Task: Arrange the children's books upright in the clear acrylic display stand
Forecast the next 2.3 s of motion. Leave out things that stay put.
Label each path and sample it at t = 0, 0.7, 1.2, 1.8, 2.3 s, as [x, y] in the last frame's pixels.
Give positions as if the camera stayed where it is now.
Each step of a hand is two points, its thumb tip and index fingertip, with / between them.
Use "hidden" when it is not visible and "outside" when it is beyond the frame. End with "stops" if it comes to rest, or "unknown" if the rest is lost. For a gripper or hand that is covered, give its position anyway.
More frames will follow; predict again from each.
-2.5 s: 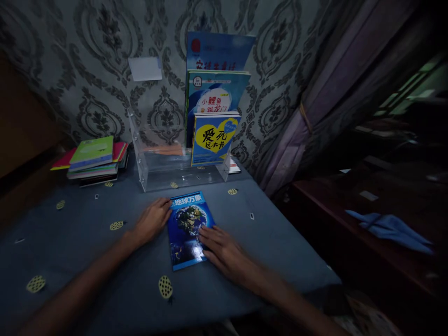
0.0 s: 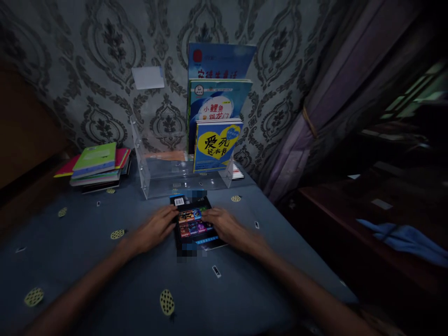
left hand: [173, 224]/[180, 214] [175, 212]/[176, 200] [174, 223]/[179, 211] [180, 212]/[182, 201] [181, 206]/[185, 200]
right hand: [211, 223]/[196, 221] [202, 202]/[194, 195] [202, 202]/[194, 195] [202, 202]/[194, 195] [214, 227]/[204, 215]

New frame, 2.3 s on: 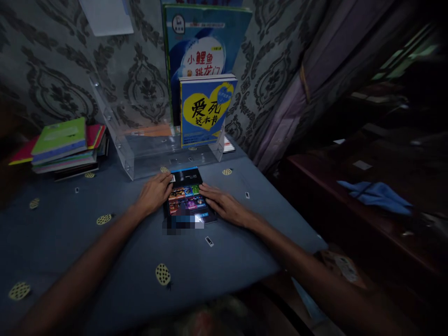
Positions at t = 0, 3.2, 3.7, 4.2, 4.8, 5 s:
blue book with Earth cover: [188, 197] [188, 197] [173, 167] [196, 122] [208, 123] [208, 124]
right hand: [206, 202]/[195, 191] [211, 188]/[210, 164] [193, 161]/[204, 137] [219, 122]/[223, 101] [227, 120]/[221, 114] [229, 120]/[223, 115]

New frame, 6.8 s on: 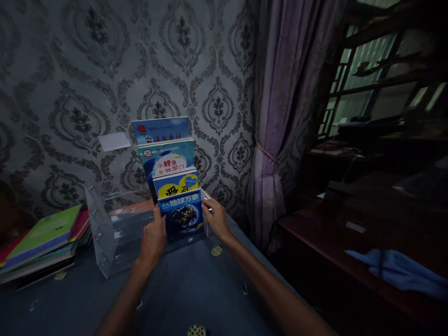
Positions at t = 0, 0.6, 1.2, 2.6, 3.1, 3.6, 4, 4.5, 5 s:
green book with illustrated girl cover: [46, 232] [46, 232] [46, 232] [46, 230] [37, 241] [29, 259] outside outside outside
left hand: [164, 216]/[161, 208] [165, 218]/[161, 207] [165, 219]/[160, 207] [48, 236]/[41, 229] [30, 266]/[36, 250] outside/[24, 275] outside outside outside
right hand: [202, 205]/[195, 200] [202, 204]/[196, 200] [200, 202]/[196, 193] [194, 209]/[199, 201] [190, 216]/[197, 210] [186, 252]/[192, 245] [131, 325]/[131, 326] outside outside

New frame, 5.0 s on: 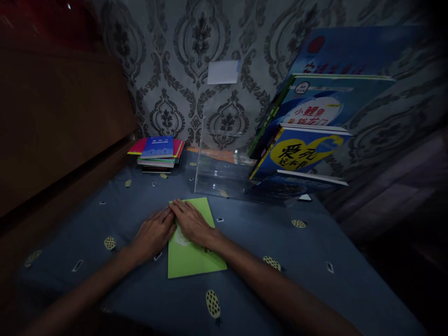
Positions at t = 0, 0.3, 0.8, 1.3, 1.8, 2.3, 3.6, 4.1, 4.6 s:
green book with illustrated girl cover: [194, 236] [193, 234] [195, 235] [194, 239] [194, 240] [196, 248] [205, 228] [209, 229] [211, 238]
left hand: [173, 224]/[178, 214] [173, 223]/[177, 211] [188, 212]/[193, 203] [199, 220]/[205, 210] [180, 220]/[181, 205] [182, 220]/[183, 206] [196, 207]/[198, 198] [196, 206]/[199, 198] [194, 268]/[200, 248]
right hand: [178, 216]/[167, 204] [206, 208]/[200, 199] [209, 209]/[203, 201] [207, 211]/[203, 201] [205, 227]/[200, 210] [212, 296]/[202, 257] [214, 210]/[210, 198] [214, 261]/[208, 233] [214, 262]/[208, 236]

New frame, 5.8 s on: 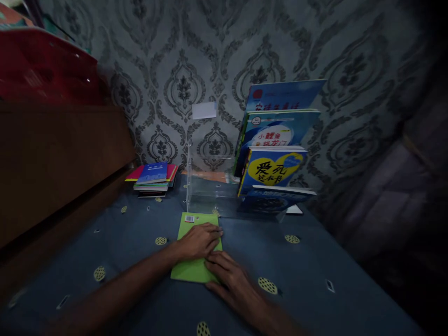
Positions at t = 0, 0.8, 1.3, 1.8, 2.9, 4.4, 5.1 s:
green book with illustrated girl cover: [197, 245] [199, 248] [197, 247] [200, 253] [252, 320] [264, 289] [267, 277]
left hand: [217, 242]/[225, 237] [218, 261]/[221, 256] [207, 296]/[217, 263] [203, 298]/[206, 252] unknown
right hand: [205, 283]/[198, 271] [210, 229]/[203, 219] [217, 263]/[206, 245] [217, 307]/[210, 262] outside/[270, 321] [257, 257]/[247, 237] [278, 251]/[265, 233]

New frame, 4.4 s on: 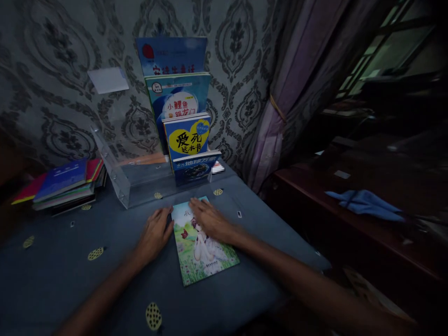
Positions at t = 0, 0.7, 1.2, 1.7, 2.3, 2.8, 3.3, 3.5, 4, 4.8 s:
green book with illustrated girl cover: [202, 240] [201, 231] [202, 237] [199, 240] [200, 241] [208, 237] [198, 186] [191, 152] [192, 158] [192, 166]
left hand: [172, 221]/[174, 209] [235, 274]/[231, 234] [220, 314]/[222, 252] [185, 233]/[176, 211] [188, 224]/[188, 212] [190, 216]/[189, 207] [185, 176]/[183, 170] [180, 152]/[177, 143] [176, 158]/[177, 153] [175, 170]/[175, 168]
right hand: [195, 218]/[185, 205] [206, 206]/[198, 196] [202, 217]/[198, 202] [203, 239]/[197, 218] [208, 238]/[204, 215] [217, 215]/[217, 216] [213, 173]/[212, 174] [210, 145]/[207, 144] [209, 152]/[206, 151] [209, 157]/[204, 152]

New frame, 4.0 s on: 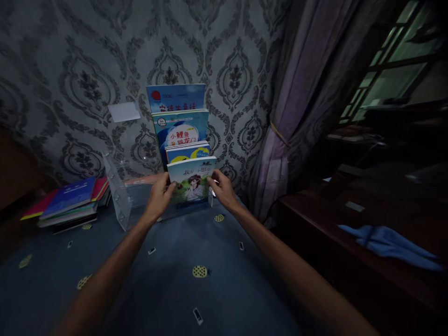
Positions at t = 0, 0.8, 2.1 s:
left hand: [175, 182]/[177, 177] [175, 192]/[175, 191] [172, 196]/[175, 184]

